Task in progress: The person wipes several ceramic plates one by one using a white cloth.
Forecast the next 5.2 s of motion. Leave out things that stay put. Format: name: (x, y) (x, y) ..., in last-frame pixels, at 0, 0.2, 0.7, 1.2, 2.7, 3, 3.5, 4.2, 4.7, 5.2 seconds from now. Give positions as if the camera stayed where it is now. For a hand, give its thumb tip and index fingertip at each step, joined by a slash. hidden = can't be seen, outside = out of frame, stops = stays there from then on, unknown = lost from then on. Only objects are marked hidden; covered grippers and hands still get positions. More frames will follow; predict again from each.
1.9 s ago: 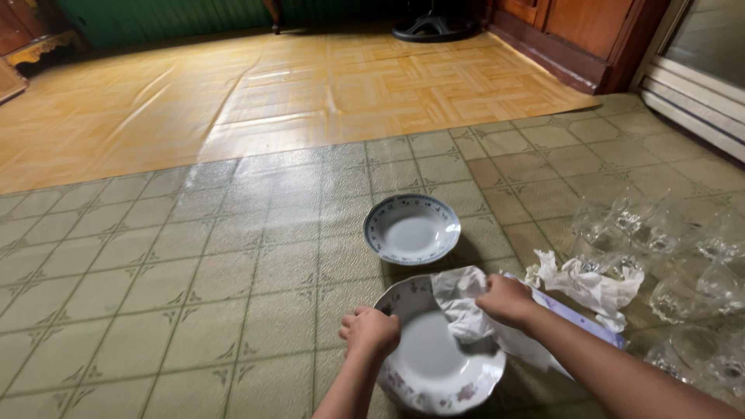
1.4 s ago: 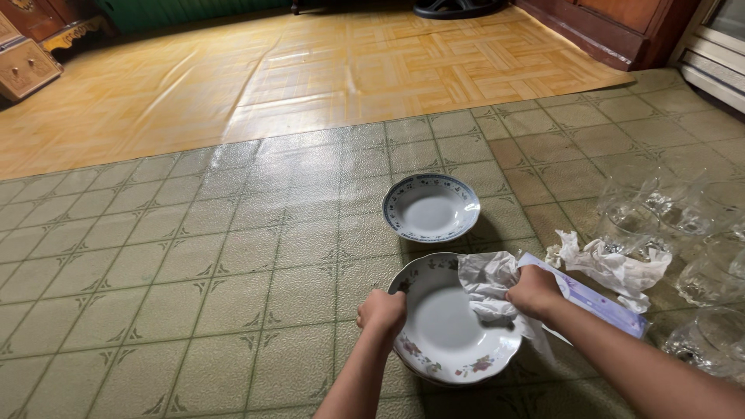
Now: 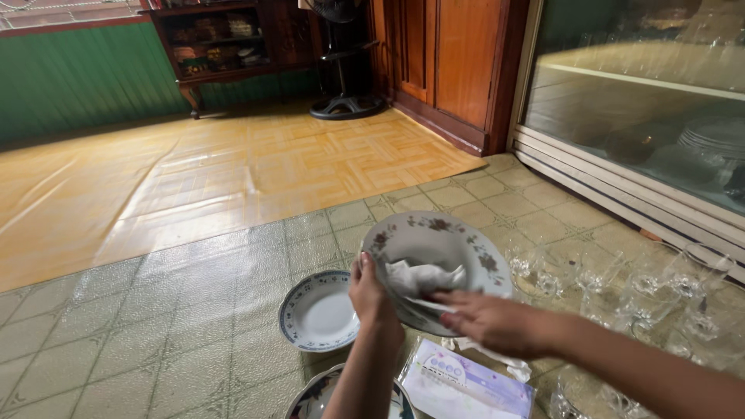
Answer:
white bowl with pink floral rim: (436, 271) (444, 273) (431, 287) (426, 295) (493, 298) (455, 289) (503, 308) (482, 301) (457, 295) (456, 294)
white wiping cloth: (425, 285) (463, 231) (432, 314) (477, 278) (489, 265) (474, 318) (470, 262) (450, 314) (444, 258) (473, 249)
left hand: (361, 253)/(375, 247) (373, 251)/(382, 245) (358, 265)/(364, 259) (359, 268)/(364, 265) (413, 260)/(419, 255) (372, 264)/(385, 260) (428, 257)/(421, 261) (393, 252)/(409, 262) (373, 246)/(391, 257) (373, 248)/(394, 255)
right hand: (444, 315)/(435, 297) (467, 267)/(461, 238) (439, 335)/(419, 312) (480, 223)/(469, 229) (431, 264)/(458, 224) (432, 325)/(422, 289) (434, 287)/(437, 237) (408, 320)/(399, 260) (469, 310)/(456, 269) (463, 279)/(442, 237)

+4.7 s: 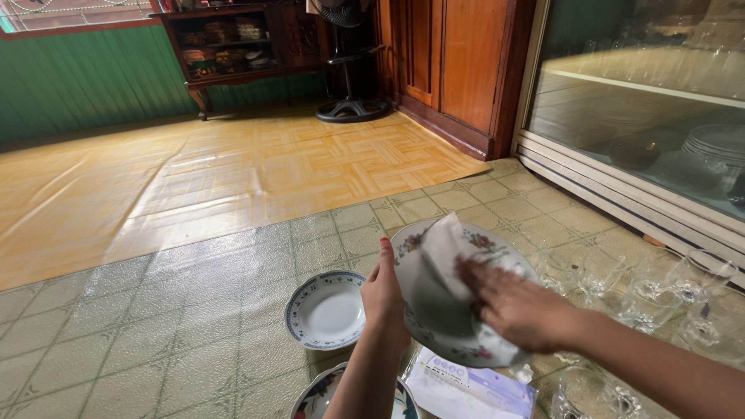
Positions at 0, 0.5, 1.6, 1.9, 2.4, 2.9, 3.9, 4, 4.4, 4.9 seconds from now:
white bowl with pink floral rim: (463, 292) (462, 292) (462, 267) (456, 270) (463, 321) (468, 321) (439, 284) (440, 292) (445, 292) (475, 341)
white wiping cloth: (451, 256) (480, 249) (530, 252) (544, 253) (423, 247) (417, 239) (477, 243) (447, 240) (450, 244) (422, 255)
left hand: (382, 243)/(399, 255) (382, 245)/(401, 253) (385, 247)/(414, 254) (382, 238)/(399, 250) (392, 236)/(419, 281) (399, 238)/(438, 276) (373, 260)/(385, 266) (380, 258)/(389, 267) (391, 250)/(400, 259) (393, 243)/(439, 249)
right hand: (474, 307)/(462, 268) (469, 278)/(448, 236) (493, 203)/(481, 214) (507, 229)/(517, 248) (436, 275)/(422, 260) (439, 260)/(431, 244) (495, 267)/(477, 254) (474, 273)/(454, 261) (476, 270)/(461, 255) (421, 264)/(413, 253)

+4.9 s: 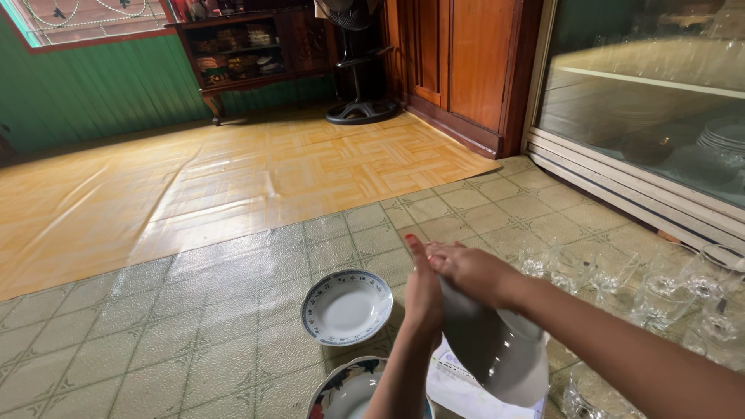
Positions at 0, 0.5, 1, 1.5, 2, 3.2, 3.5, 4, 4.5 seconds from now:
white bowl with pink floral rim: (489, 335) (468, 288) (410, 275) (479, 312) (505, 320) (475, 293) (475, 295) (492, 301) (476, 265)
white wiping cloth: (435, 251) (494, 238) (433, 265) (440, 249) (446, 236) (470, 231) (434, 243) (485, 221) (550, 243)
left hand: (407, 239)/(452, 246) (398, 236)/(420, 250) (354, 268)/(386, 272) (395, 228)/(434, 249) (454, 228)/(467, 267) (403, 237)/(439, 257) (402, 238)/(432, 255) (458, 240)/(464, 252) (387, 245)/(416, 251)
right hand: (434, 260)/(426, 250) (504, 242)/(488, 264) (433, 292)/(421, 259) (430, 269)/(409, 248) (451, 235)/(441, 237) (476, 236)/(471, 229) (453, 246)/(438, 236) (491, 224)/(490, 242) (538, 214)/(508, 238)

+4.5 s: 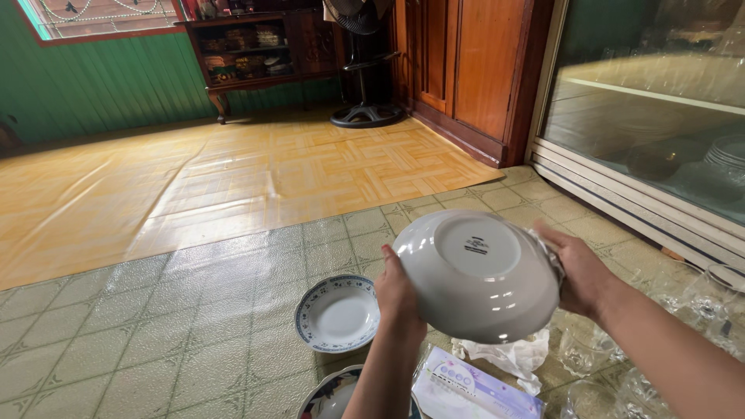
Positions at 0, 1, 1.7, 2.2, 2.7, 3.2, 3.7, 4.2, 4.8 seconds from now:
white bowl with pink floral rim: (474, 275) (461, 272) (469, 274) (463, 272) (490, 282) (430, 275) (469, 269) (472, 294) (466, 298)
white wiping cloth: (549, 254) (486, 242) (503, 256) (434, 285) (464, 249) (483, 281) (514, 208) (484, 203) (461, 245)
left hand: (384, 251)/(414, 258) (390, 248)/(442, 254) (397, 247)/(453, 250) (395, 249)/(441, 253) (421, 245)/(472, 256) (352, 253)/(410, 253) (374, 254)/(435, 247) (402, 280)/(411, 290) (392, 276)/(402, 281)
right hand: (538, 224)/(507, 248) (484, 245)/(488, 238) (511, 241)/(518, 223) (452, 307)/(442, 296) (462, 269)/(460, 238) (510, 308)/(472, 298) (520, 227)/(489, 238) (520, 227)/(488, 234) (506, 253)/(479, 262)

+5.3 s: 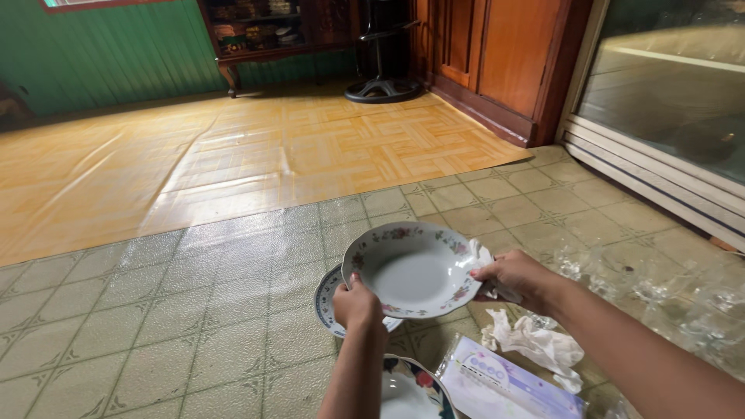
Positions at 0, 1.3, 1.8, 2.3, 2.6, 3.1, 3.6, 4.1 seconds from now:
white bowl with pink floral rim: (413, 270) (370, 293) (370, 293) (370, 293) (369, 290) (363, 296) stops
white wiping cloth: (485, 263) (417, 281) (418, 282) (421, 284) (433, 283) (402, 292) (401, 335) (376, 389)
left hand: (352, 275)/(361, 285) (327, 300)/(328, 321) (329, 300)/(328, 319) (330, 300)/(326, 320) (329, 296)/(322, 318) (374, 296)/(354, 299) (381, 343)/(386, 345) (372, 399)/(337, 382)
right hand: (473, 272)/(471, 275) (413, 292)/(413, 297) (414, 293)/(417, 297) (413, 291)/(417, 295) (428, 281)/(434, 288) (400, 290)/(399, 294) (409, 346)/(407, 341) (405, 391)/(402, 382)

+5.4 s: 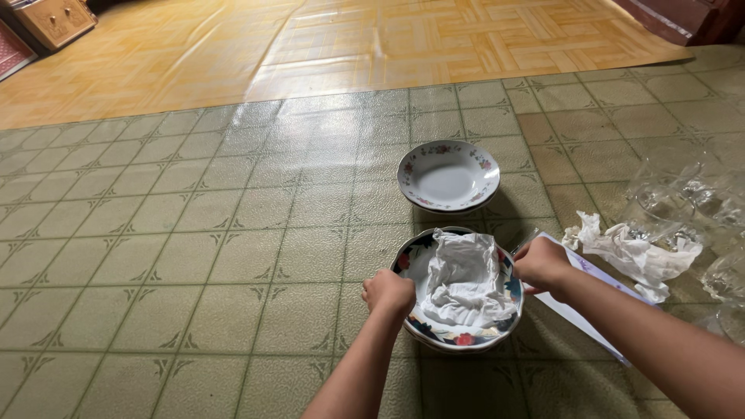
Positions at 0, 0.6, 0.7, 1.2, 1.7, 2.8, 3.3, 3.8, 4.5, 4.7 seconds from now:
bowl with dark rim and red flowers: (456, 289) (462, 245) (466, 221) (547, 155) (582, 174) (559, 184) (555, 163) (585, 181) (646, 221) (648, 213)
white wiping cloth: (464, 280) (474, 240) (477, 216) (574, 133) (670, 115) (563, 183) (578, 161) (615, 146) (638, 125) (578, 121)
left hand: (405, 284)/(387, 282) (401, 220)/(402, 227) (402, 192)/(405, 196) (486, 116)/(495, 117) (523, 118)/(534, 119) (496, 130)/(509, 126) (489, 109)/(499, 110) (521, 117)/(532, 122) (581, 116)/(592, 139) (559, 110)/(588, 132)
right hand: (512, 275)/(510, 268) (528, 234)/(525, 224) (538, 217)/(536, 204) (595, 140)/(593, 119) (616, 171)/(622, 140) (568, 162)/(549, 156) (601, 195)/(576, 183) (624, 160)/(635, 109) (649, 116)/(708, 60) (584, 137)/(611, 88)

